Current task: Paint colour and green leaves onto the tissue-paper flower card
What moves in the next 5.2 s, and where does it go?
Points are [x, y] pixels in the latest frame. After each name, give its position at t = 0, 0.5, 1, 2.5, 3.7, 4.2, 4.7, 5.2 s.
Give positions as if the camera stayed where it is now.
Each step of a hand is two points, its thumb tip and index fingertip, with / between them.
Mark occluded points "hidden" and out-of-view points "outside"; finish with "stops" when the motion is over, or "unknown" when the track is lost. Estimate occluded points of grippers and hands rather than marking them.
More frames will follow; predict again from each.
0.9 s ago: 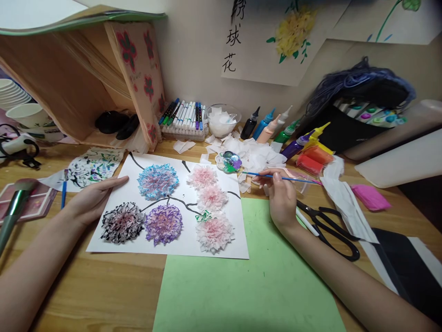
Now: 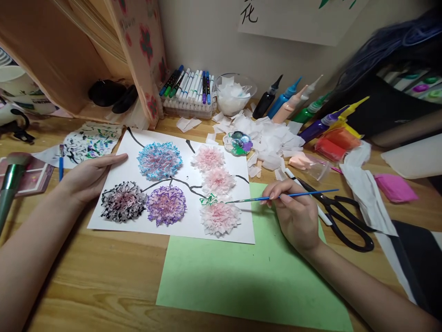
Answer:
thin blue paintbrush: [282, 196] [281, 197] [278, 196] [273, 196] [291, 162] [290, 162] [292, 163] [288, 165]
right hand: [279, 193]/[273, 198] [280, 194]/[273, 199] [275, 194]/[269, 199] [271, 193]/[264, 195] [293, 159]/[276, 154] [289, 159]/[273, 156] [293, 161]/[275, 156] [287, 164]/[270, 157]

